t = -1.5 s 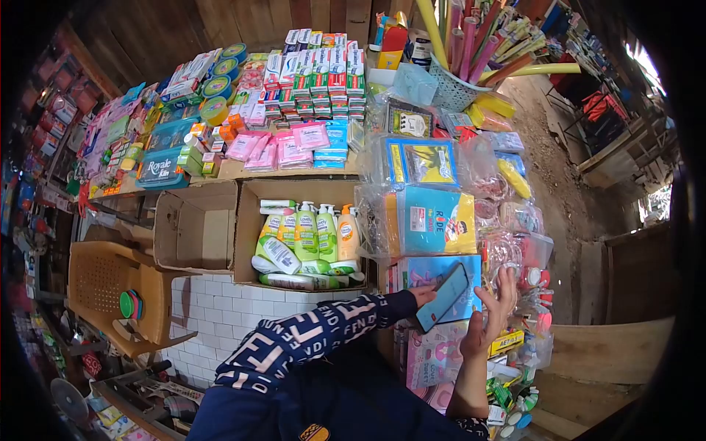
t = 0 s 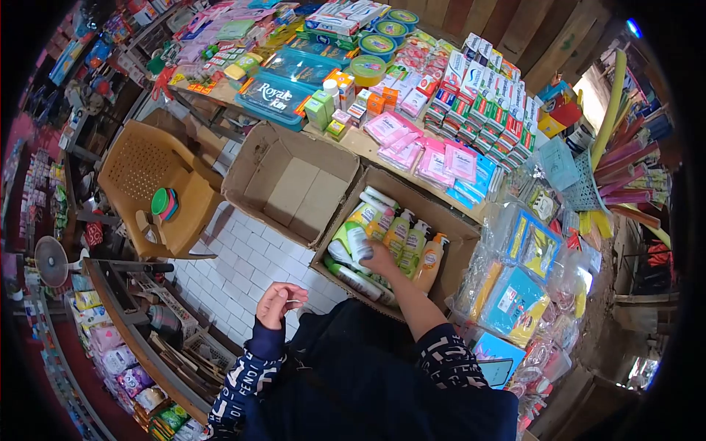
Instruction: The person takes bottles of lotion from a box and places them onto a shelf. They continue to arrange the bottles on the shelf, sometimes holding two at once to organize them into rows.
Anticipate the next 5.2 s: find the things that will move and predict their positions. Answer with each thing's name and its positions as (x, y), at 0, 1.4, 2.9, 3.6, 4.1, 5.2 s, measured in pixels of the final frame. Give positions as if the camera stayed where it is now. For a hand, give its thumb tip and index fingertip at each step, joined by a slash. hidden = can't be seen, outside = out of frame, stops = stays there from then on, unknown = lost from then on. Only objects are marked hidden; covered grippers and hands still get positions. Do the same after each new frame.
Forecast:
small pink-capped lotion bottle: (374, 204) (369, 220) outside hidden hidden hidden
small green-capped lotion bottle: (382, 196) (375, 204) outside outside outside hidden
left hand: (281, 290)/(294, 290) (270, 315)/(278, 305) outside outside outside unknown
right hand: (359, 262)/(365, 242) (381, 214)/(388, 202) unknown

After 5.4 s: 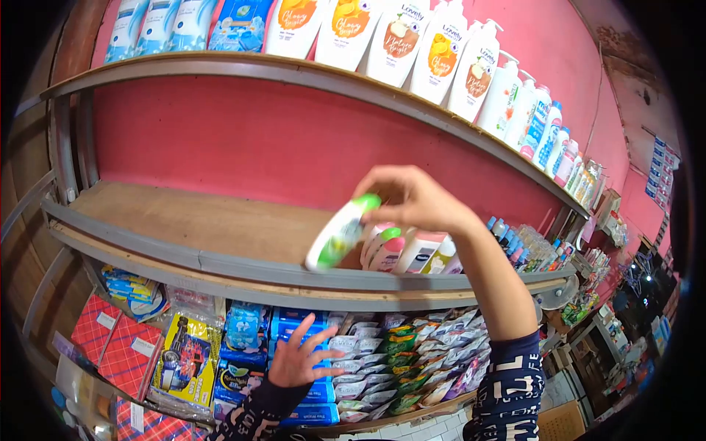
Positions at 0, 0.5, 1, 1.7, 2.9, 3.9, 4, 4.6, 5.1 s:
small green-capped lotion bottle: (341, 234) (369, 222) (365, 232) (409, 231) hidden hidden hidden hidden hidden
left hand: (274, 337)/(314, 319) (270, 366)/(303, 355) (263, 365)/(299, 367) (315, 377)/(352, 382) unknown
right hand: (366, 220)/(359, 203) (383, 212)/(377, 203) (382, 218)/(379, 213) (465, 241)/(469, 219) unknown

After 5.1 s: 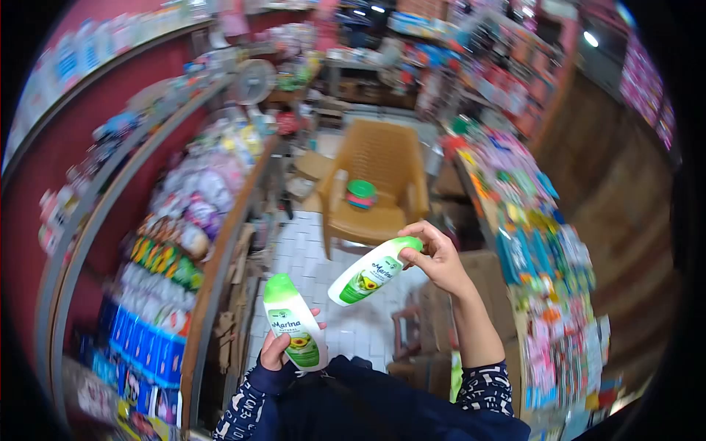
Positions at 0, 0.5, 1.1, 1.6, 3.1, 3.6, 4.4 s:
white and green Marina lotion bottle: (293, 323) (96, 364) (96, 384) (101, 371) (80, 350) (71, 338) (43, 305)
white and green Marina lotion bottle: (373, 271) (31, 246) (34, 264) (37, 262) (36, 262) (37, 263) (29, 262)
left hand: (285, 335)/(300, 304) (93, 379)/(103, 350) (94, 394)/(97, 375) (98, 381)/(100, 365) (79, 358)/(80, 343) (68, 346)/(73, 330) (40, 312)/(45, 302)
right hand: (402, 253)/(401, 237) (28, 229)/(24, 207) (28, 262)/(24, 255) (30, 262)/(27, 255) (31, 255)/(22, 251) (30, 257)/(26, 254) (26, 255)/(17, 249)

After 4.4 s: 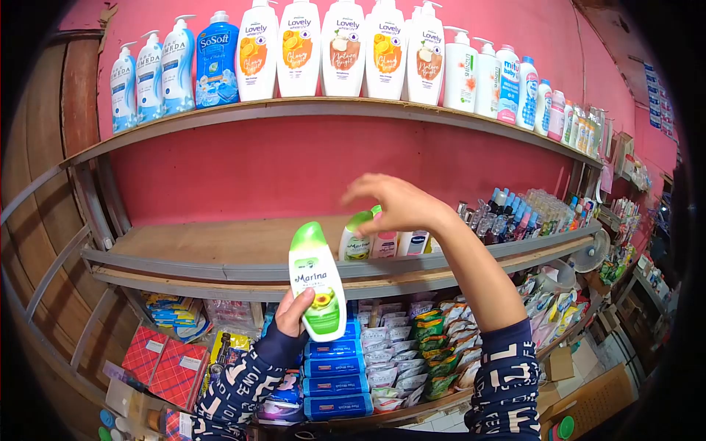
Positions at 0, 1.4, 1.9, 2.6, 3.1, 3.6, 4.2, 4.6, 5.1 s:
white and green Marina lotion bottle: (317, 282) (342, 219) (339, 224) (341, 223) (341, 222) stops
left hand: (305, 287)/(320, 279) (344, 241)/(353, 225) (338, 247)/(349, 231) (337, 245)/(348, 226) (338, 244)/(348, 224) (338, 239)/(348, 219) (334, 319)/(353, 310) outside unknown
right hand: (359, 229)/(350, 203) (367, 222)/(360, 203) (358, 221)/(354, 201) (365, 223)/(356, 200) (359, 224)/(353, 201) (364, 226)/(355, 200) (464, 277)/(470, 256) unknown

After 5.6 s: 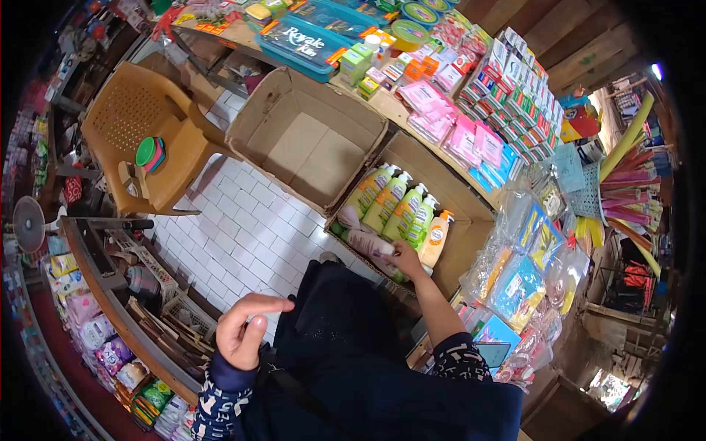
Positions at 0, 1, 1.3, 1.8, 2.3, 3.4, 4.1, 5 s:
white and green Marina lotion bottle: (372, 247) (267, 289) (217, 319) outside outside hidden hidden hidden
white and green Marina lotion bottle: hidden (372, 251) (396, 223) (98, 432) hidden hidden hidden hidden
left hand: (263, 315)/(278, 307) (256, 293)/(270, 276) (192, 332)/(214, 298) outside unknown
right hand: (382, 257)/(391, 247) (378, 265)/(391, 254) (404, 225)/(411, 206) (85, 420)/(71, 406) unknown

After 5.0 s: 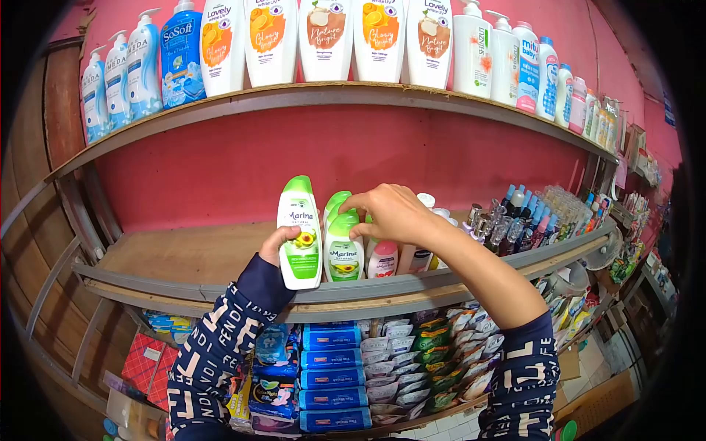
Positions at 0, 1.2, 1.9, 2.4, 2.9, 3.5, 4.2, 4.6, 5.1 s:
white and green Marina lotion bottle: (336, 232) (336, 232) (336, 232) (341, 245) (343, 236) (342, 236) hidden hidden hidden
white and green Marina lotion bottle: (344, 250) (343, 253) (343, 253) (344, 267) (344, 252) (345, 253) (345, 253) hidden hidden
white and green Marina lotion bottle: (299, 233) (322, 176) (332, 202) (333, 207) (332, 200) (335, 203) (335, 203) hidden hidden
left hand: (297, 230)/(319, 214) (294, 191)/(273, 165) (315, 193)/(332, 204) (352, 285)/(325, 204) (343, 249)/(336, 206) (341, 253)/(327, 205) (392, 404)/(394, 357) unknown
right hand: (356, 237)/(347, 212) (319, 161)/(320, 143) (330, 194)/(330, 189) (327, 191)/(326, 190) (331, 183)/(327, 183) (345, 180)/(335, 169) (516, 370)/(523, 352) unknown

